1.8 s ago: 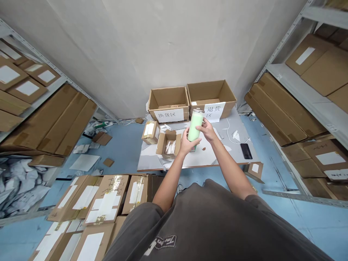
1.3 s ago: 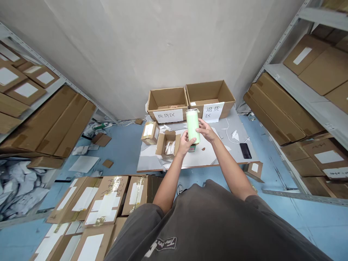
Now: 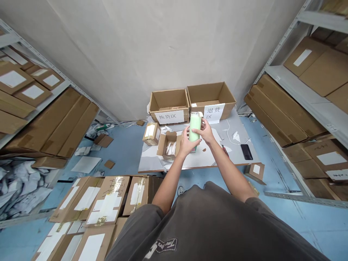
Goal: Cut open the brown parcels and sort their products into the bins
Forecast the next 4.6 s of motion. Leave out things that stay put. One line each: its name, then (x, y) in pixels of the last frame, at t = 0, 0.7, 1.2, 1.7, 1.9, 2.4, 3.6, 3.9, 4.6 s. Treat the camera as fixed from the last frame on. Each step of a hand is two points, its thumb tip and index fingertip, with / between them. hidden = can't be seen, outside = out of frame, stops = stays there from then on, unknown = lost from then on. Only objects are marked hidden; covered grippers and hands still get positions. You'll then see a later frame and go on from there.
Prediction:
mint green tumbler: (195, 128) (194, 127) (194, 128) (194, 131) (195, 132) (194, 133) (193, 143) stops
left hand: (201, 140)/(190, 126) (199, 140)/(190, 125) (198, 140)/(190, 126) (195, 123)/(195, 116) (196, 124)/(195, 121) (195, 131)/(196, 125) (193, 145)/(194, 140) (193, 145)/(195, 141) (190, 145)/(194, 142)
right hand: (192, 130)/(198, 117) (192, 130)/(198, 116) (192, 132)/(196, 118) (192, 134)/(196, 120) (193, 135)/(197, 120) (199, 144)/(202, 132) (193, 148)/(195, 140) stops

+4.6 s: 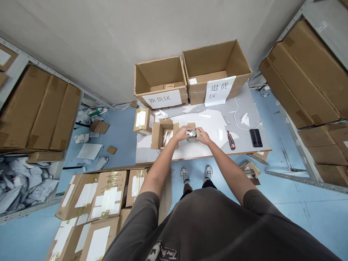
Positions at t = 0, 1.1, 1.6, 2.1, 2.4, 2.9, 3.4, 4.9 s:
green and white product box: (192, 136) (191, 136) (191, 136) (191, 135) (191, 134) (191, 136) (191, 135) (189, 129)
left hand: (189, 136)/(193, 131) (187, 132)/(190, 133) (185, 131)/(185, 125) (187, 134)/(187, 126) (187, 134)/(187, 125) (188, 138)/(191, 133) (188, 137)/(191, 135) (188, 135)/(190, 124)

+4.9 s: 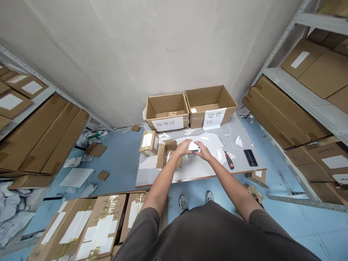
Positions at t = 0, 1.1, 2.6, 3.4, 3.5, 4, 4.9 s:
green and white product box: (193, 148) (201, 111) (203, 108) stops
left hand: (193, 153)/(194, 143) (198, 117)/(201, 105) (200, 109)/(200, 98) (178, 127)/(177, 113) (173, 133)/(171, 119) (160, 163)/(156, 151) (166, 171)/(168, 166)
right hand: (195, 152)/(193, 142) (201, 117)/(202, 101) (203, 110)/(202, 97) (192, 124)/(192, 108) (188, 131)/(187, 115) (182, 156)/(180, 142) (179, 170)/(178, 163)

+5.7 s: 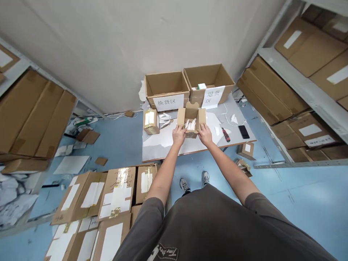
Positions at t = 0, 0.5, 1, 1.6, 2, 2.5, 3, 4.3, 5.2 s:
open brown carton with paper padding: (191, 120) (254, 119) (312, 142) (295, 149) (295, 149) hidden hidden hidden hidden
taped brown parcel with white labels: (113, 240) (113, 240) (113, 240) (113, 240) (113, 240) (113, 240) (113, 240) (117, 242) (147, 167)
left hand: (183, 133)/(187, 131) (239, 130)/(244, 128) (291, 147)/(297, 147) (286, 145)/(292, 138) (277, 140)/(279, 133) (230, 134)/(227, 124) (145, 194)/(132, 189) (128, 247)/outside (148, 177)/(129, 174)
right hand: (199, 133)/(196, 131) (255, 138)/(252, 134) (307, 160)/(302, 155) (302, 159)/(310, 152) (294, 148)/(300, 141) (244, 135)/(245, 124) (167, 169)/(160, 158) (131, 225)/(111, 223) (158, 163)/(148, 149)

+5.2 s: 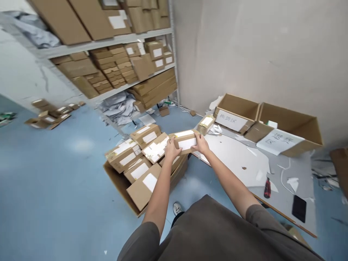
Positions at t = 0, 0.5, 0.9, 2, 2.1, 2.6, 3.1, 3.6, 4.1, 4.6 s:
taped brown parcel with white labels: (185, 142) (233, 143) (237, 144) (231, 150) (231, 150) (232, 149) (234, 151) (234, 150) (236, 150) (230, 149)
left hand: (181, 148)/(175, 137) (227, 147)/(225, 135) (230, 146)/(230, 137) (221, 150)/(220, 145) (222, 153)/(218, 147) (233, 163)/(226, 146) (227, 160)/(230, 150) (228, 160)/(230, 149) (231, 159)/(226, 148) (222, 156)/(224, 147)
right hand: (192, 147)/(194, 133) (236, 151)/(243, 140) (240, 153)/(247, 143) (234, 161)/(241, 156) (235, 158)/(242, 152) (233, 159)/(238, 153) (230, 163)/(234, 156) (234, 162)/(237, 154) (230, 159)/(232, 151) (228, 161)/(231, 154)

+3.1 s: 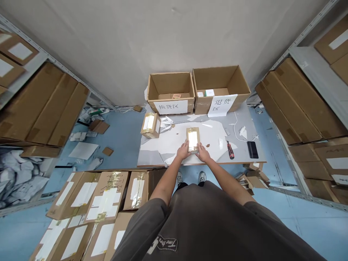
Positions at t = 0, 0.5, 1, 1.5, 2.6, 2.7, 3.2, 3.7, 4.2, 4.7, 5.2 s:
left hand: (192, 154)/(190, 141) (192, 154)/(189, 141) (194, 153)/(186, 141) (186, 153)/(183, 142) (190, 153)/(186, 145) (190, 153)/(185, 142) (190, 153)/(190, 143) (189, 151)/(186, 141) (185, 153)/(181, 142) (186, 154)/(185, 143) (189, 152)/(184, 142)
right hand: (196, 154)/(196, 144) (198, 152)/(197, 142) (193, 152)/(191, 143) (193, 154)/(192, 144) (191, 157)/(186, 151) (193, 154)/(190, 147) (196, 153)/(194, 144) (193, 152)/(189, 143) (192, 156)/(190, 147) (195, 154)/(193, 145) (189, 154)/(185, 145)

